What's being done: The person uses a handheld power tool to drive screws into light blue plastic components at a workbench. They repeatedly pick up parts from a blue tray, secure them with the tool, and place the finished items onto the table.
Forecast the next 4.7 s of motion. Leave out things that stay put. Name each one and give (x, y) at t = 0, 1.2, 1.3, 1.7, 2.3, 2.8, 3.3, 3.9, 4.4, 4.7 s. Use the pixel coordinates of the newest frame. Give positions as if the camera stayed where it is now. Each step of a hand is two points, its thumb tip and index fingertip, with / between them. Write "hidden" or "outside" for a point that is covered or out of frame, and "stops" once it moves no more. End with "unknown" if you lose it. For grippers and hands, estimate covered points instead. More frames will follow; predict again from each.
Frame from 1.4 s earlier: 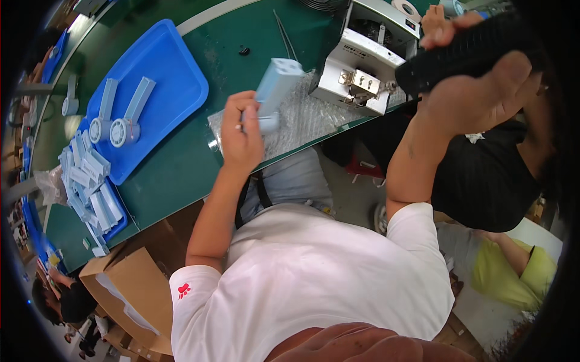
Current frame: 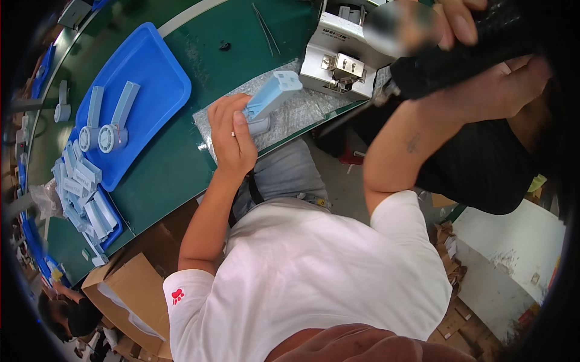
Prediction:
black electric screwdriver: (462, 56) (389, 56) (391, 61) (397, 63) (452, 25) (442, 29) (415, 45) (413, 71) (493, 107) (457, 67)
light blue handheld fan housing: (266, 101) (273, 110) (273, 107) (274, 109) (275, 99) (271, 102) (276, 106) (284, 113) (234, 71) (203, 36)
left hand: (241, 112)/(252, 100) (249, 113)/(263, 105) (249, 113)/(261, 105) (247, 115)/(261, 105) (246, 110)/(256, 99) (246, 113)/(255, 102) (251, 113)/(261, 102) (256, 116)/(266, 105) (210, 66)/(218, 71) outside

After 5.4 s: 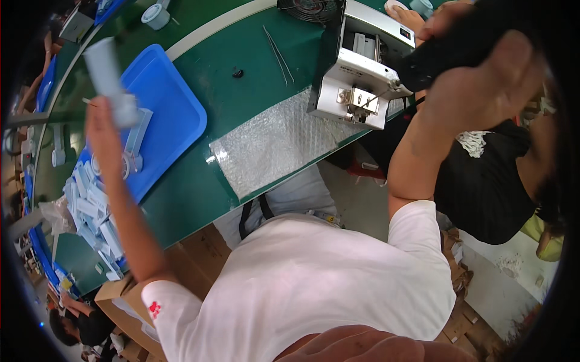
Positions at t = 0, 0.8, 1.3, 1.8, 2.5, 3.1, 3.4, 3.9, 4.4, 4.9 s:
black electric screwdriver: (458, 43) (408, 90) (403, 117) (443, 53) (401, 96) (418, 133) (412, 136) (463, 82) (456, 126) (433, 104)
light blue handheld fan housing: (112, 86) (305, 145) (298, 139) (289, 136) (297, 141) (298, 142) (297, 144) (294, 140) (301, 142) (302, 144)
left hand: (104, 98)/(115, 98) (277, 153)/(285, 139) (275, 152)/(282, 138) (268, 150)/(272, 134) (268, 151)/(276, 137) (267, 149)/(277, 136) (268, 151)/(277, 137) (268, 150)/(274, 136) (272, 149)/(279, 135) (272, 149)/(280, 135)

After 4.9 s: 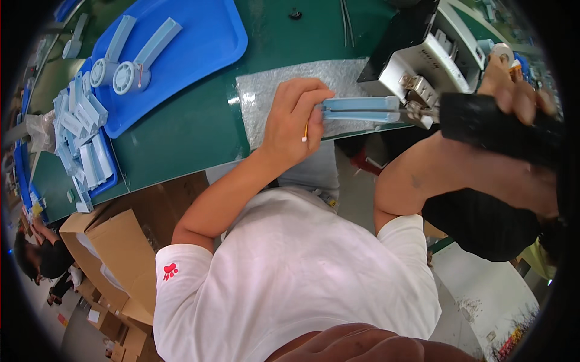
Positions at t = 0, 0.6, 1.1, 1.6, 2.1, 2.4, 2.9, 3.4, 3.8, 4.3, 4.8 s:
black electric screwdriver: (498, 127) (556, 154) (504, 134) (484, 115) (488, 133) (524, 135) (526, 124) (539, 129) (539, 96) (499, 100) (483, 85)
light blue handheld fan housing: (352, 110) (344, 100) (350, 105) (353, 108) (358, 117) (352, 102) outside hidden hidden hidden hidden
light blue handheld fan housing: (111, 56) (111, 56) (111, 56) (111, 56) (111, 56) (111, 56) (111, 56) (110, 54) (287, 33) (340, 85) (350, 96)
left hand: (315, 103)/(329, 92) (312, 102)/(325, 89) (317, 102)/(328, 90) (316, 104)/(330, 91) (322, 111)/(333, 96) (319, 105)/(331, 91) outside (105, 54)/(95, 53) (247, 45)/(241, 43) (306, 81)/(318, 74) (310, 89)/(324, 82)

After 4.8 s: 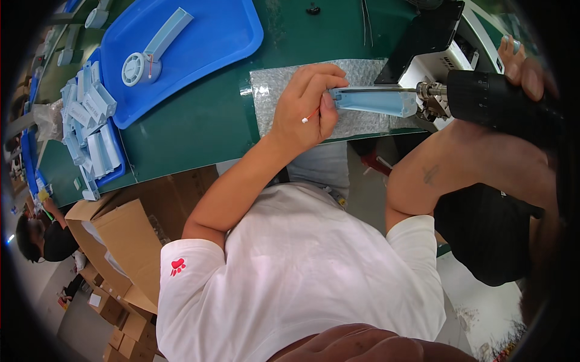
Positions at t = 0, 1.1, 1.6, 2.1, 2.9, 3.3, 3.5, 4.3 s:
black electric screwdriver: (503, 104) (547, 117) (511, 112) (504, 134) (548, 118) (521, 128) (505, 107) (539, 149)
light blue handheld fan housing: (367, 100) (360, 94) (365, 95) (365, 103) (357, 92) (366, 96) (366, 97) (361, 99)

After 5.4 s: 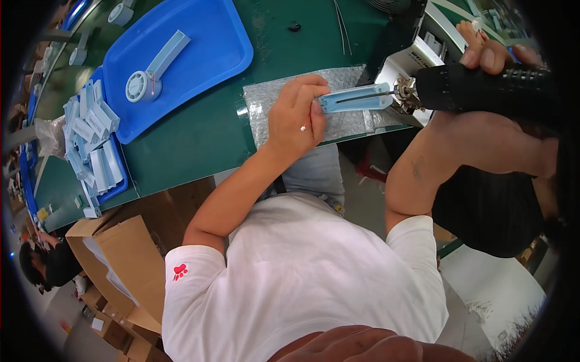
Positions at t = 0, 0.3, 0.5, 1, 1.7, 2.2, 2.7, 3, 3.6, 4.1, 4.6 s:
black electric screwdriver: (485, 91) (476, 89) (474, 91) (492, 114) (547, 143) (540, 133) (528, 94) (511, 127) (468, 84) (515, 94) (528, 111)
light blue handheld fan housing: (347, 100) (349, 99) (350, 100) (352, 101) outside stops
light blue handheld fan housing: (121, 13) (121, 13) (121, 13) (121, 13) (121, 13) outside (347, 86) (351, 101) (347, 104) (340, 101) (348, 98)
left hand: (313, 98)/(324, 90) (313, 97)/(324, 88) (313, 97)/(326, 88) (316, 98)/(328, 89) outside outside (310, 87)/(312, 89) (318, 100)/(327, 92) (312, 101)/(326, 93) (303, 98)/(316, 90) (306, 99)/(318, 90)

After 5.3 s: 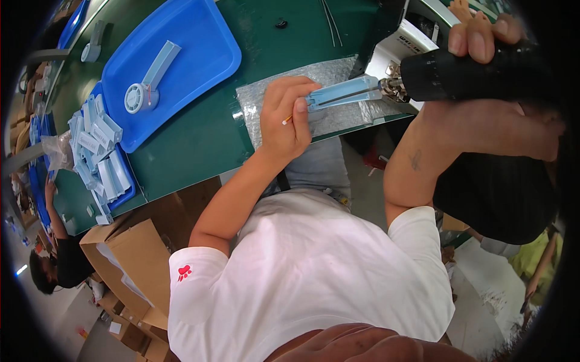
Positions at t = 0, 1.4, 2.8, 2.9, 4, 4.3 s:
black electric screwdriver: (471, 75) (511, 65) (481, 106) (481, 107) (508, 111) (489, 90)
light blue handheld fan housing: (337, 94) (332, 96) (346, 106) (345, 106) (337, 112) (314, 99)
left hand: (305, 96)/(316, 89) (303, 98)/(314, 89) (308, 100)/(321, 92) (308, 101)/(321, 92) (305, 106)/(314, 96) (289, 98)/(300, 90)

